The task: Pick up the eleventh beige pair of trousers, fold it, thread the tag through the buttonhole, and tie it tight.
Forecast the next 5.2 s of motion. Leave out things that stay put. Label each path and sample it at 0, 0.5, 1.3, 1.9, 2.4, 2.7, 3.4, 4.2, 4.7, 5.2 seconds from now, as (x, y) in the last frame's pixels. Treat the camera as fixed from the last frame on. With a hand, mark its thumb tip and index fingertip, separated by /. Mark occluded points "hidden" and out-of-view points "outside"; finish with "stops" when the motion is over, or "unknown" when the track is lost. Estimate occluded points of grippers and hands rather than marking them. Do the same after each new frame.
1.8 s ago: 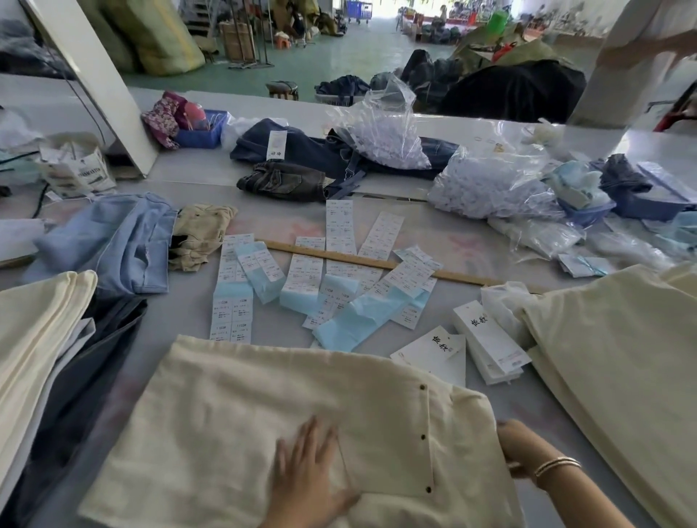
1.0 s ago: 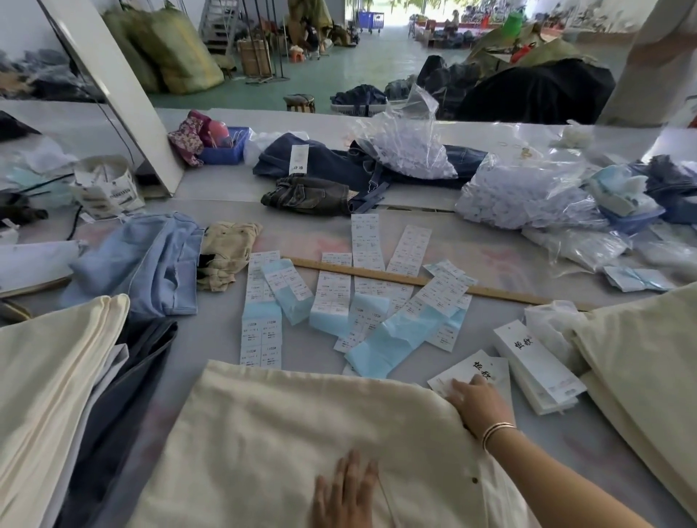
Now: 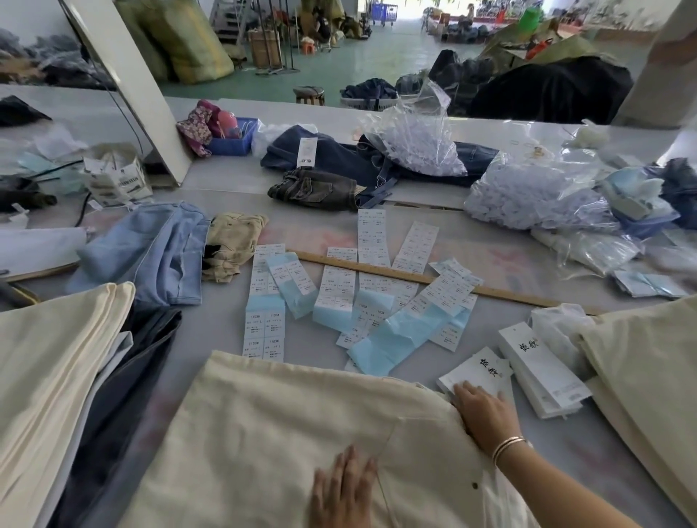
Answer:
white hang tag: (470, 372) (457, 373) (357, 360) (343, 390) (349, 390) (350, 388) (354, 365) (413, 413) (415, 406) (421, 407)
small white sticker label: hidden hidden hidden (354, 330) (357, 330) (360, 326) (379, 313) (418, 410) (415, 401) (419, 402)
blue-backed sticker strip: (414, 319) (414, 319) (414, 319) (420, 313) (421, 318) (426, 325) stops
left hand: (358, 458)/(370, 451) (399, 512)/(376, 471) (349, 348)/(369, 358) (347, 364)/(350, 346) (347, 368)/(356, 337) (344, 367)/(357, 337) (340, 352)/(354, 350) (412, 393)/(425, 394) (410, 389)/(417, 387) (416, 391)/(421, 389)
right hand: (455, 394)/(455, 393) (456, 387)/(461, 399) (346, 403)/(345, 401) (363, 330)/(362, 314) (357, 329)/(359, 333) (357, 334)/(358, 334) (391, 326)/(386, 315) (439, 480)/(420, 451) (570, 325)/(568, 332) (577, 331)/(576, 338)

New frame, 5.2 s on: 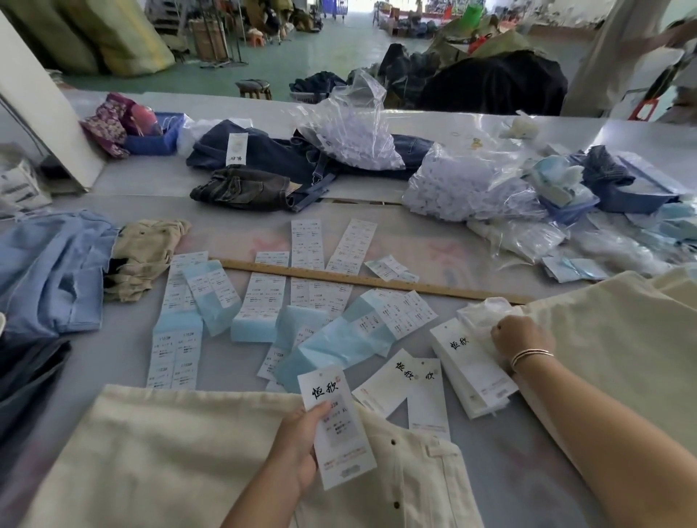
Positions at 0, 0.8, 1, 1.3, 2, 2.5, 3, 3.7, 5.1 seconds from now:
white hang tag: (338, 427) (324, 444) (298, 481) (287, 493) (307, 487) (327, 504) outside (360, 519) (388, 523)
small white sticker label: (337, 421) (325, 444) (298, 481) (289, 489) (308, 483) (330, 500) outside (360, 521) (376, 526)
thin tag string: (495, 327) (395, 373) (339, 405) (312, 392) (346, 475) (375, 461) (402, 467) (407, 444) (421, 465)
left hand: (333, 409)/(339, 407) (326, 410)/(344, 411) (313, 436)/(338, 417) (299, 445)/(323, 429) (305, 442)/(326, 446) (331, 459)/(340, 464) (375, 499)/(400, 492) (369, 470)/(388, 478) (406, 469)/(407, 473)
right hand: (502, 325)/(503, 331) (384, 359)/(380, 370) (331, 385)/(311, 386) (315, 392)/(294, 397) (327, 458)/(326, 483) (416, 405)/(381, 409) (415, 430)/(393, 401) (411, 444)/(411, 457) (419, 469)/(417, 481)

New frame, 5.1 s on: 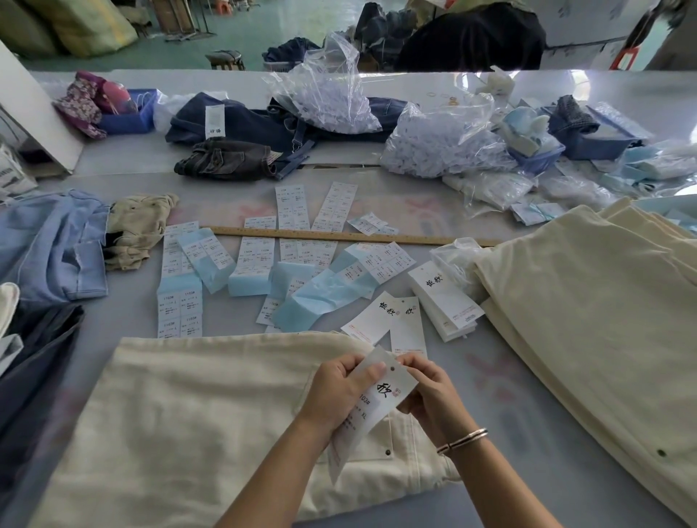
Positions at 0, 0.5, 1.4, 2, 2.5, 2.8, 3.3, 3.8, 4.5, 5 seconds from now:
white hang tag: (370, 405) (363, 409) (404, 429) (427, 443) (416, 444) (415, 441) (413, 442) (429, 437) (383, 391) (382, 386)
small white sticker label: (360, 408) (354, 411) (398, 432) (431, 439) (420, 442) (418, 440) (415, 439) (430, 435) hidden hidden
thin tag string: (395, 363) (388, 362) (415, 378) (452, 370) (425, 366) (423, 363) (418, 370) (410, 359) (408, 343) (410, 343)
left hand: (382, 365)/(385, 369) (377, 367)/(378, 374) (411, 382)/(394, 408) (410, 364)/(409, 363) (421, 352)/(416, 353) (420, 359)/(413, 363) (412, 357)/(414, 356) (393, 346)/(398, 352) (398, 358)/(404, 338) (392, 334)/(399, 341)
right hand: (394, 367)/(391, 373) (386, 371)/(381, 375) (416, 379)/(413, 376) (450, 361)/(447, 368) (421, 366)/(423, 363) (422, 363)/(418, 363) (416, 356)/(405, 357) (425, 372)/(420, 364) (428, 357)/(422, 336) (426, 330)/(422, 334)

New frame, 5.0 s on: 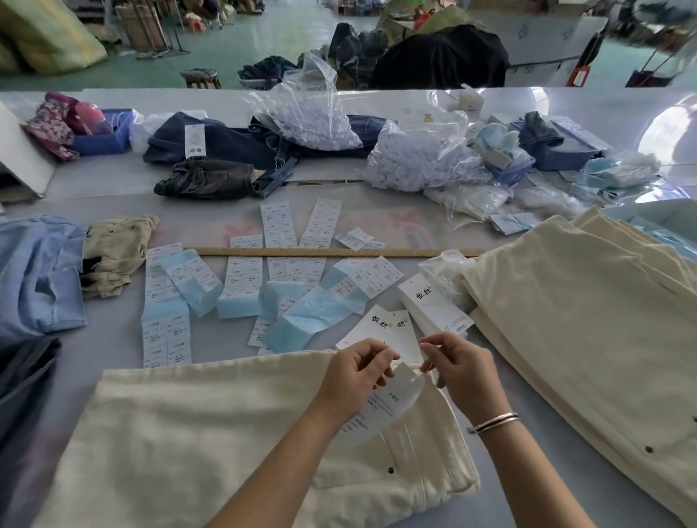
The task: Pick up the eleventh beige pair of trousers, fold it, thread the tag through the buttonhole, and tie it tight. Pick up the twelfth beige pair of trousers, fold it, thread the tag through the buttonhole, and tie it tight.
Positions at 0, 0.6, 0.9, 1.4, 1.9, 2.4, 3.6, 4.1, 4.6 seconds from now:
beige trousers: (261, 441) (261, 441) (261, 441) (261, 441) (261, 441) (261, 441) hidden (513, 298) (513, 298)
white hang tag: (383, 405) (388, 419) (389, 412) (387, 415) (379, 431) (382, 420) hidden hidden hidden
thin tag string: (408, 359) (408, 367) (406, 368) (399, 366) (396, 377) (408, 378) hidden hidden hidden
left hand: (391, 351)/(398, 358) (398, 367)/(405, 376) (400, 370)/(407, 379) (405, 374)/(403, 384) (408, 378)/(402, 376) (271, 402)/(261, 378) (310, 268)/(333, 261) (162, 351)/(167, 349) outside
right hand: (423, 345)/(420, 350) (411, 348)/(408, 354) (405, 350)/(400, 354) (395, 355)/(395, 364) (394, 369)/(391, 373) (408, 366)/(405, 356) unknown

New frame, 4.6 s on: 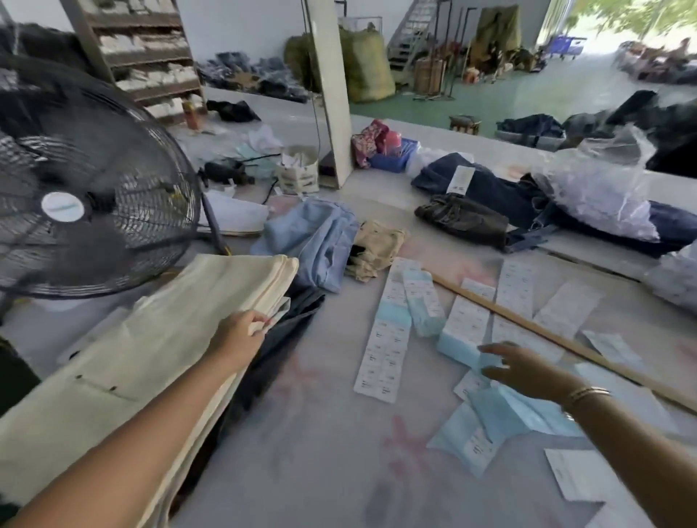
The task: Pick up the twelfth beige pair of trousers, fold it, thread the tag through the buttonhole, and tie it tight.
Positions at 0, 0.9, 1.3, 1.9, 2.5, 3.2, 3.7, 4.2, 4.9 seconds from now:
beige trousers: (136, 370) (227, 314) (223, 248) (383, 379) (412, 464) (398, 458) (395, 464) (392, 468) (396, 472)
left hand: (257, 336)/(263, 326) (250, 268)/(252, 259) (325, 143)/(320, 139) (337, 218)/(325, 204) (435, 474)/(422, 417) (520, 482)/(532, 489) (497, 499)/(527, 501) (504, 512)/(509, 512) (533, 511)/(551, 510)
right hand: (485, 373)/(484, 350) (297, 374)/(307, 353) unknown

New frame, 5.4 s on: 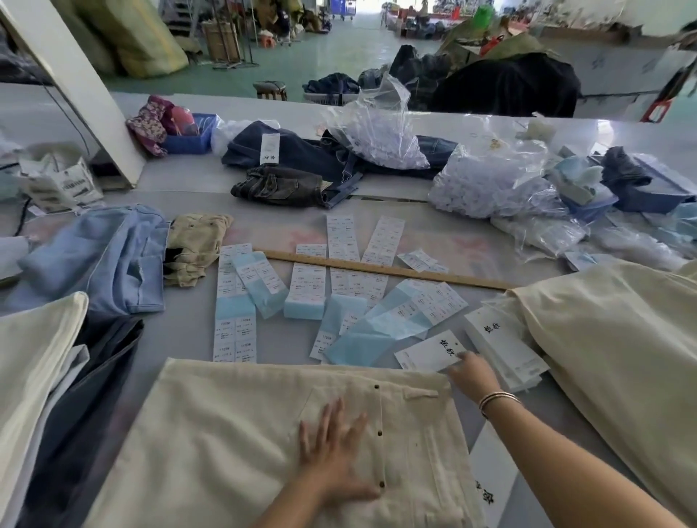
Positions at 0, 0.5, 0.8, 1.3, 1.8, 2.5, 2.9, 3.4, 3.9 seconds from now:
white hang tag: (429, 354) (424, 355) (418, 359) (416, 360) (448, 333) (504, 340) (453, 321) (301, 382) (305, 359)
left hand: (376, 491)/(363, 409) (377, 492)/(368, 408) (378, 490)/(366, 407) (388, 492)/(365, 420) (377, 488)/(364, 406) (347, 419)/(360, 389) (367, 403)/(359, 391) (312, 355)/(308, 340) (302, 347)/(299, 315)
right hand: (451, 368)/(458, 357) (431, 365)/(454, 349) (456, 360)/(470, 346) (431, 369)/(450, 368) (472, 320)/(482, 326) (522, 309)/(524, 309) (470, 303)/(471, 305) (322, 289)/(320, 288) (314, 312)/(314, 310)

